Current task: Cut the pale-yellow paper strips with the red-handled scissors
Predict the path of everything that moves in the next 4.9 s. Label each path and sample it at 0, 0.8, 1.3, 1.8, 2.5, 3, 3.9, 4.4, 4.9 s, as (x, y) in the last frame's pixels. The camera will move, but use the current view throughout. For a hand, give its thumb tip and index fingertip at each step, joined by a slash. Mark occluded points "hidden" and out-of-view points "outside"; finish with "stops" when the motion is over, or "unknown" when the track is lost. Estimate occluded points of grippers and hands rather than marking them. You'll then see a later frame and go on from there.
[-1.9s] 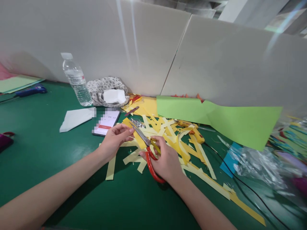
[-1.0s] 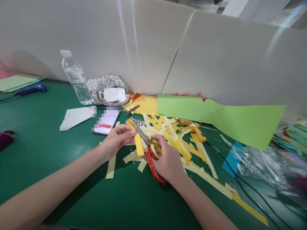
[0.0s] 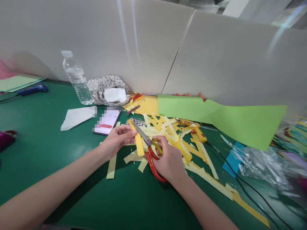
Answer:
red-handled scissors: (149, 144) (150, 143) (151, 142) (158, 139) (157, 140) (161, 138) (168, 134) (164, 139) (161, 142)
short golden-yellow paper strip: (138, 138) (140, 140) (140, 141) (141, 140) (141, 139) (143, 139) (146, 136) (152, 152) (154, 154)
left hand: (137, 132)/(134, 132) (139, 135)/(135, 135) (140, 136)/(136, 136) (141, 136)/(137, 135) (140, 135)/(136, 135) (141, 135)/(137, 136) (135, 129)/(132, 128) (144, 141)/(139, 143) (137, 131)/(140, 132)
right hand: (147, 151)/(153, 140) (149, 149)/(154, 138) (149, 148)/(155, 138) (149, 146)/(155, 136) (149, 154)/(152, 138) (150, 148)/(156, 135) (155, 142)/(163, 132) (150, 149)/(158, 134) (149, 153)/(155, 137)

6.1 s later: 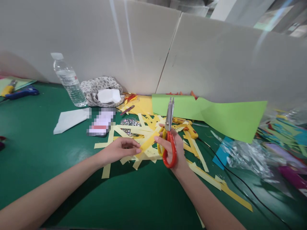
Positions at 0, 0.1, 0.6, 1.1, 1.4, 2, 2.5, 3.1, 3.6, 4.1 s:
red-handled scissors: (168, 130) (168, 130) (169, 130) (160, 134) (158, 136) (144, 140) stops
short golden-yellow paper strip: (150, 141) (148, 142) (148, 145) (145, 140) (145, 142) (115, 120) (118, 124) stops
left hand: (141, 151)/(141, 150) (141, 151)/(141, 153) (142, 155)/(142, 157) (143, 150)/(141, 151) (144, 156)/(142, 155) (127, 128)/(125, 129) (129, 131)/(129, 131) stops
right hand: (154, 137)/(160, 125) (154, 137)/(160, 125) (154, 137)/(161, 125) (148, 141)/(155, 129) (145, 143)/(154, 130) (137, 151)/(147, 128) (137, 152)/(145, 129) (137, 152)/(146, 130) (137, 152)/(146, 130) (137, 152)/(146, 133)

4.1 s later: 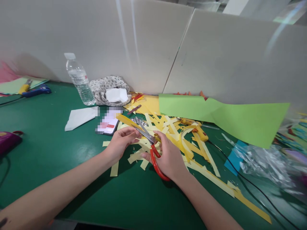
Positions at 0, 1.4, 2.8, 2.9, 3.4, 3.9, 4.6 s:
short golden-yellow paper strip: (129, 122) (137, 121) (127, 120) (124, 117) (130, 122) (133, 123) (134, 123)
left hand: (139, 132)/(137, 132) (144, 136)/(142, 136) (136, 127)/(134, 128) (134, 125)/(131, 125) (139, 132)/(138, 132) (141, 133)/(139, 133) (141, 134)/(140, 134)

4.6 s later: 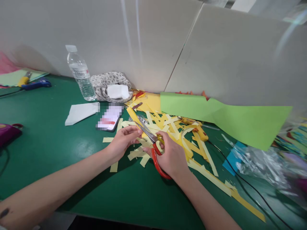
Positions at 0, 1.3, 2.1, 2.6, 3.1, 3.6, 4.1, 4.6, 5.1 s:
short golden-yellow paper strip: (136, 120) (136, 120) (135, 122) (137, 125) (139, 127) (138, 127) (140, 128) (141, 130) (141, 131)
left hand: (142, 131)/(141, 132) (142, 130)/(141, 130) (139, 126)/(136, 126) (139, 127)/(137, 128) (141, 130)/(139, 130) (141, 130)/(140, 130) (137, 126)/(136, 124) (139, 127)/(136, 128) (139, 127)/(136, 129)

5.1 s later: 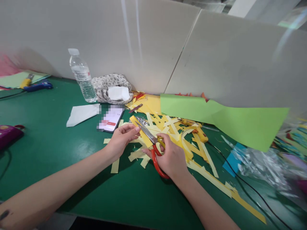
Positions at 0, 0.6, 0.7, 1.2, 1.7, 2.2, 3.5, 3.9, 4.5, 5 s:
short golden-yellow paper strip: (141, 132) (141, 132) (141, 132) (142, 133) (143, 135) (143, 136) (145, 138) (145, 138) (147, 141) (146, 144)
left hand: (140, 128)/(137, 130) (140, 128)/(137, 130) (140, 128)/(137, 130) (140, 128)/(137, 130) (142, 131)/(139, 131) (142, 131)/(139, 131) (144, 135)/(141, 135) (145, 135)/(142, 136) (146, 138)/(143, 137) (142, 130)/(143, 132)

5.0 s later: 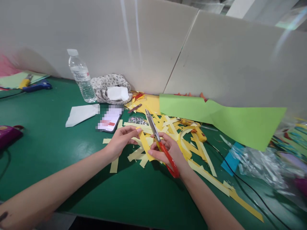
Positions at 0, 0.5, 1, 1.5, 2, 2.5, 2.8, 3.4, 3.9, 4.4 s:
red-handled scissors: (158, 140) (167, 133) (182, 129) (188, 130) (177, 132) (167, 136) (170, 135) (186, 130) (181, 131) (199, 133)
short golden-yellow paper strip: (145, 144) (150, 142) (155, 134) (161, 127) hidden hidden hidden hidden hidden hidden
long pale-yellow paper strip: hidden hidden hidden (153, 144) (153, 138) (154, 141) (157, 145) (181, 131) (184, 129) (179, 130)
left hand: (141, 129)/(142, 132) (137, 125)/(138, 127) (143, 137)/(141, 140) (145, 148)/(140, 148) (145, 137)/(145, 140) (149, 143)/(149, 145) (151, 147)/(150, 150) (147, 139)/(145, 143) stops
right hand: (148, 152)/(152, 138) (154, 144)/(159, 131) (166, 133)/(176, 126) (170, 131)/(181, 126) (161, 137)/(173, 126) (156, 142)/(166, 127) (158, 141)/(167, 128) (169, 133)/(176, 125) (165, 135)/(171, 125) (179, 131)/(187, 129)

